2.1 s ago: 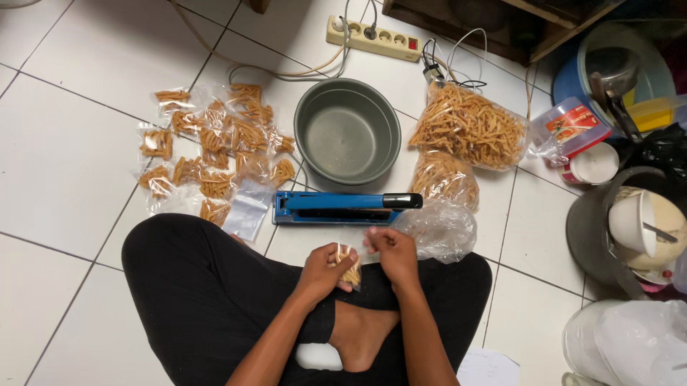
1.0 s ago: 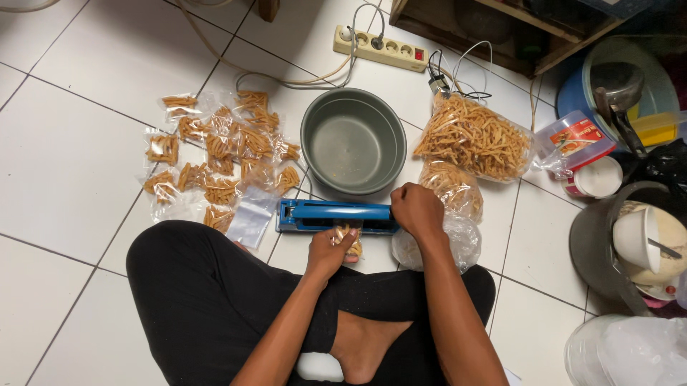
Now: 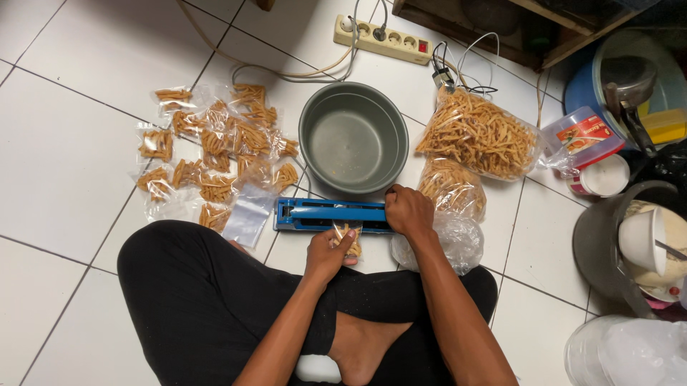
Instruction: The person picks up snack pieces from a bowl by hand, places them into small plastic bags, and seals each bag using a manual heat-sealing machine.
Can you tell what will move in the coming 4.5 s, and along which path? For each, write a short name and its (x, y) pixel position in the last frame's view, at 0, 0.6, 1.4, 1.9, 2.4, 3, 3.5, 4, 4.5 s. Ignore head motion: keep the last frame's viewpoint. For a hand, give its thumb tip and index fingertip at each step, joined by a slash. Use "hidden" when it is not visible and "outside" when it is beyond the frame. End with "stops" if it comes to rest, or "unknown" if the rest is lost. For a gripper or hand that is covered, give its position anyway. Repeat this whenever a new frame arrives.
small filled snack packet: (346, 239) (347, 240) (348, 240) (349, 242) (359, 261) (280, 236) hidden hidden hidden
left hand: (355, 231)/(349, 236) (354, 233)/(347, 235) (347, 234)/(346, 239) (342, 233)/(345, 237) (352, 262)/(353, 254) (268, 238)/(269, 234) (229, 165)/(225, 155) (250, 172)/(248, 170) (249, 164)/(248, 164)
right hand: (394, 196)/(390, 202) (394, 195)/(390, 200) (384, 236)/(381, 233) (352, 229)/(352, 228) (361, 243)/(361, 242) (412, 264)/(404, 266) (431, 251)/(426, 246) (423, 227)/(422, 235) (418, 230)/(417, 238)

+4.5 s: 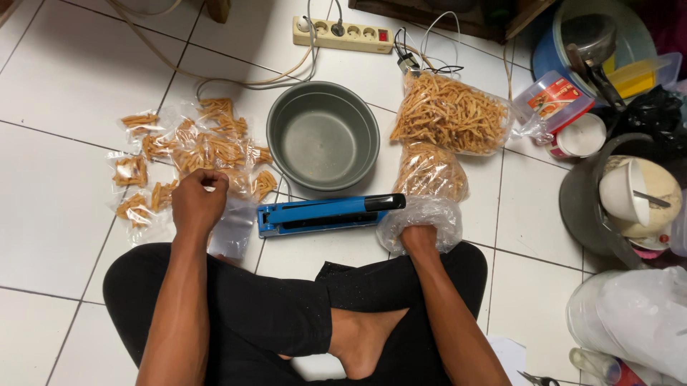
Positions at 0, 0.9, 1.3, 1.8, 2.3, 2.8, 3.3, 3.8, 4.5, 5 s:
handful of snack sticks: hidden hidden hidden hidden hidden (420, 241) (428, 241) (385, 167) (314, 155) (314, 155)
right hand: (404, 217)/(405, 225) (409, 219)/(408, 225) (409, 216)/(408, 220) (412, 217)/(409, 220) (415, 226)/(418, 233) (418, 241)/(425, 231) (424, 241)/(436, 232) (368, 178)/(381, 162) (442, 162)/(422, 179) (393, 240)/(398, 239)

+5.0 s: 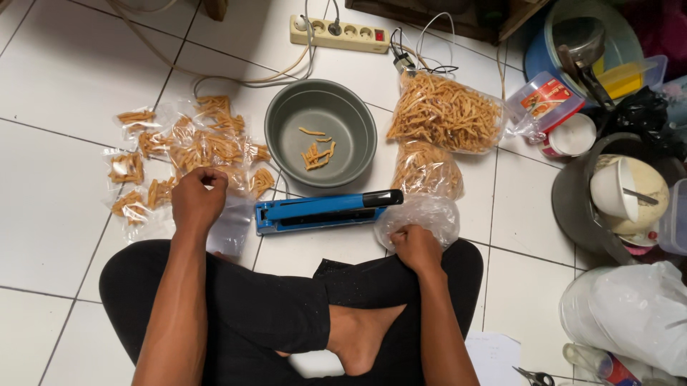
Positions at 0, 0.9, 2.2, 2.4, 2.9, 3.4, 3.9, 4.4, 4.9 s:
pack of empty plastic bags: (232, 228) (232, 228) (271, 258) (302, 276) (315, 294) (317, 293) (315, 296) (313, 282) (227, 219)
left hand: (223, 179)/(224, 178) (224, 177)/(227, 178) (280, 246)/(281, 241) (308, 270)/(310, 249) (328, 283)/(298, 281) (330, 280)/(307, 279) (329, 283)/(318, 282) (325, 274)/(305, 273) (218, 212)/(209, 215)
right hand: (392, 236)/(396, 236) (413, 197)/(415, 190) (301, 295)/(312, 245) (331, 250)/(332, 248) (348, 286)/(349, 280) (342, 276)/(352, 272) (346, 268)/(344, 272) (381, 245)/(380, 248) (400, 247)/(401, 242)

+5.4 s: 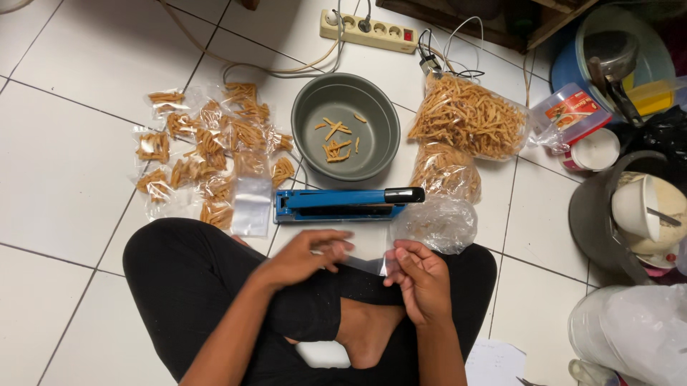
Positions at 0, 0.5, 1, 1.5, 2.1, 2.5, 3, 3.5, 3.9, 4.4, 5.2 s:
small clear plastic bag: (367, 253) (365, 242) (359, 255) (372, 244) (364, 236) (355, 255) (368, 262) (372, 240) (365, 244) (365, 238) (358, 245)
pinch of snack sticks: hidden hidden hidden hidden hidden hidden hidden hidden (334, 151) (337, 139) (361, 239)
left hand: (343, 251)/(355, 234) (348, 235)/(345, 241) (357, 243)/(358, 259) (359, 255)/(359, 253) (352, 245)/(343, 260) (355, 260)/(350, 251) (348, 272)/(367, 243) (356, 257)/(361, 243) (356, 256)/(359, 242) (358, 253)/(359, 240) (365, 254)/(359, 233)
right hand: (399, 252)/(395, 245) (392, 247)/(394, 241) (356, 258)/(360, 249) (367, 250)/(372, 246) (374, 246)/(376, 240) (360, 254)/(359, 248) (378, 252)/(372, 248) (371, 197)/(370, 182) (340, 150)/(335, 141) (333, 140)/(333, 134) (364, 236)/(366, 224)

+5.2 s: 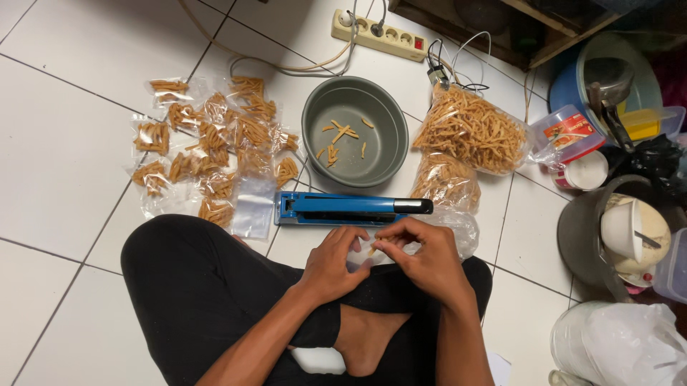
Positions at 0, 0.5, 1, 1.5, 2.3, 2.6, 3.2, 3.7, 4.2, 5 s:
pinch of snack sticks: (374, 248) (364, 243) (364, 241) (354, 258) (359, 250) (360, 248) (360, 248) (357, 248) (357, 247) (360, 256)
small bunch of snack sticks: (343, 131) (343, 131) (343, 131) (343, 131) (342, 130) (338, 130) (345, 134) (342, 134) (344, 132) (376, 258)
right hand: (376, 244)/(379, 233) (366, 242)/(367, 224) (370, 237)/(372, 224) (361, 268)/(355, 257) (351, 141)/(340, 122) (357, 137)/(351, 133) (364, 140)/(359, 141) (357, 150)/(360, 146) (363, 138)/(358, 142) (394, 259)/(400, 259)

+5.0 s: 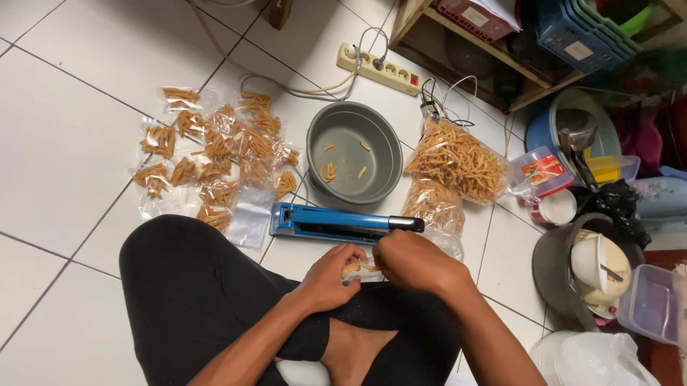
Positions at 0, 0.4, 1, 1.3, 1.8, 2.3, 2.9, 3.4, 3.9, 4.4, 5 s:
small clear plastic bag: (363, 269) (354, 262) (355, 268) (361, 261) (361, 257) (359, 259) (356, 255) (353, 251) (347, 248) stops
small bunch of snack sticks: (370, 267) (353, 259) (352, 270) (357, 263) (356, 257) (353, 260) (353, 255) (348, 249) (343, 246) (343, 246) (339, 242)
left hand: (358, 282)/(363, 261) (357, 276)/(363, 256) (368, 284)/(376, 270) (351, 281)/(372, 253) (355, 251)/(366, 247) (353, 247)/(362, 244) (354, 244)/(359, 252) (348, 238)/(356, 240) (348, 240)/(350, 239) (347, 238)/(347, 241) (344, 234)/(344, 238)
right hand: (386, 271)/(391, 271) (368, 250)/(359, 238) (362, 282)/(353, 257) (375, 262)/(372, 264) (374, 266)/(365, 247) (372, 263)/(360, 255) (364, 262)/(358, 238) (371, 257)/(368, 240) (363, 256)/(358, 241) (332, 173)/(313, 160) (337, 178)/(328, 174)

